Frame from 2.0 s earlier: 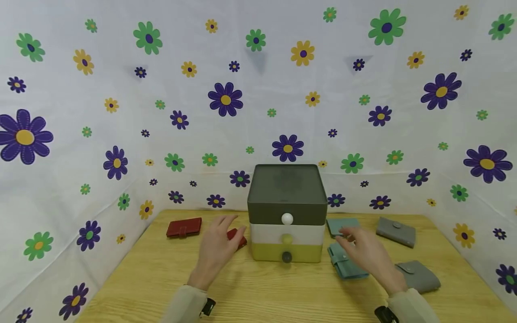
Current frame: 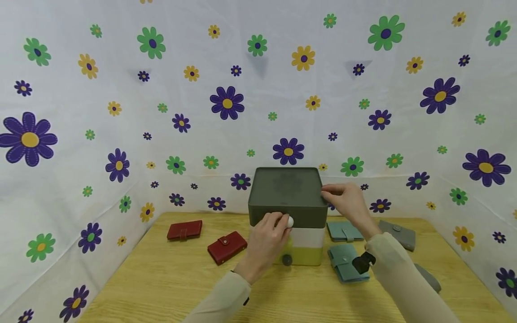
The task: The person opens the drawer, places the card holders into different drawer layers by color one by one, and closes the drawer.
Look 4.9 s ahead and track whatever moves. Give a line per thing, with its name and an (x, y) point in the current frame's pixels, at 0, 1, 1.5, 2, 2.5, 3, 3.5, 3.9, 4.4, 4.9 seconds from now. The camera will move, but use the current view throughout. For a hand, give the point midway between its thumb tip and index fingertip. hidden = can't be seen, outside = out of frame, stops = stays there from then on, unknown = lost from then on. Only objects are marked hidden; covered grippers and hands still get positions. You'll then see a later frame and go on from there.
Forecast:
dark green drawer with white knob: (289, 214) (290, 226) (290, 230) (290, 238) (290, 243) stops
left hand: (280, 219) (281, 230) (282, 236) (284, 245) (283, 252) (284, 255) (263, 245) (243, 228) (225, 219) (224, 228)

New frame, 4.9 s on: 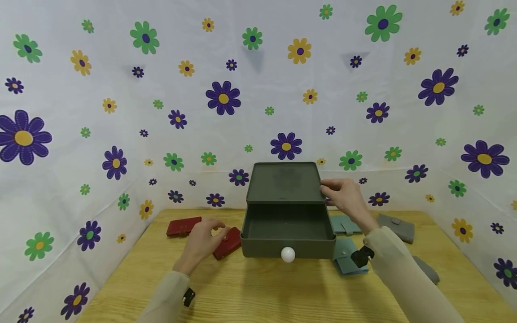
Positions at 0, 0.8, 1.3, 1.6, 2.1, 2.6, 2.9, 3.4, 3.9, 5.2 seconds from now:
red card holder: (228, 243) (227, 241) (228, 241) (228, 240) (226, 237) (222, 228) (218, 221) (216, 214) (214, 204) (233, 191)
left hand: (223, 224) (219, 243) (219, 244) (219, 242) (216, 235) (214, 224) (211, 218) (208, 210) (205, 202) (216, 193)

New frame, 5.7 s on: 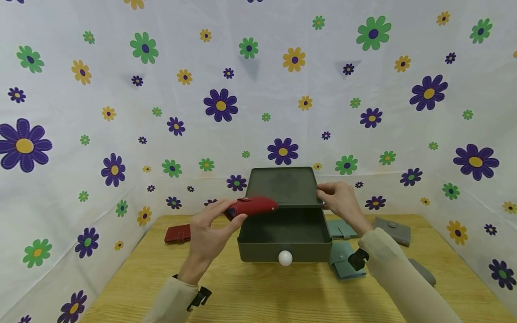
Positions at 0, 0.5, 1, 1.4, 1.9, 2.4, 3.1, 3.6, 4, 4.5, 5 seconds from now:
red card holder: (252, 207) (262, 218) (263, 220) (265, 222) (267, 225) (270, 226) (266, 230) stops
left hand: (234, 207) (245, 215) (253, 217) (261, 218) (260, 222) (262, 220) (246, 211) (229, 211) (217, 215) (207, 218) (193, 221)

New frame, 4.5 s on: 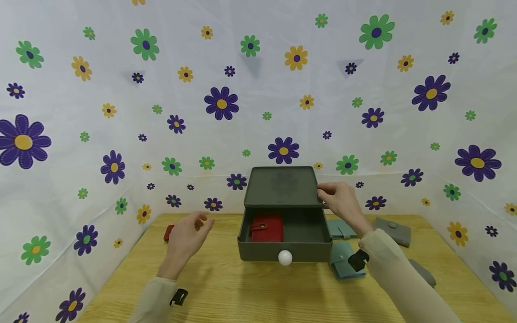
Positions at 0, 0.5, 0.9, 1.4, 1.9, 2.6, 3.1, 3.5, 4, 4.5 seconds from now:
red card holder: (169, 233) (169, 233) (169, 233) (187, 230) (186, 231) (189, 235) stops
left hand: (207, 216) (193, 219) (186, 226) (174, 233) (173, 232) (178, 235) (182, 240) (180, 241) (182, 240) (182, 236)

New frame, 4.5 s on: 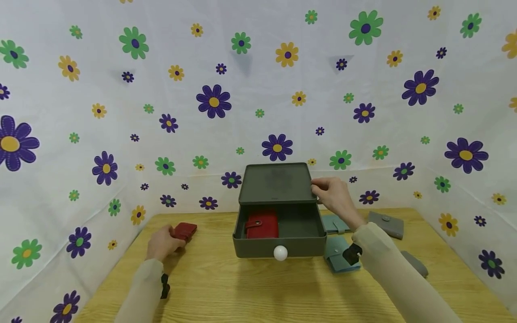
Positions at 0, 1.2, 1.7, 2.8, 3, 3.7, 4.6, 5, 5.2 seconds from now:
red card holder: (183, 232) (190, 211) (194, 201) (211, 188) (218, 188) (246, 196) (280, 223) (289, 224) (291, 222)
left hand: (177, 236) (184, 213) (190, 204) (203, 195) (208, 196) (230, 203) (266, 218) (269, 215) (262, 210)

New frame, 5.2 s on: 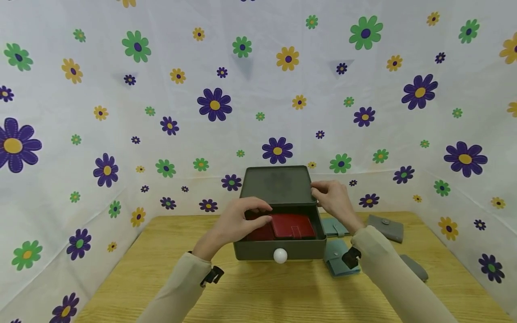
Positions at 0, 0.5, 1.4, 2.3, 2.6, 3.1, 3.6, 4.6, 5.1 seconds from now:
dark green drawer with white knob: (280, 240) (280, 240) (280, 240) (280, 241) (280, 238) (280, 226) (279, 216) stops
left hand: (263, 212) (257, 217) (262, 233) (275, 256) (276, 249) (276, 235) (274, 223) (273, 217) (273, 217)

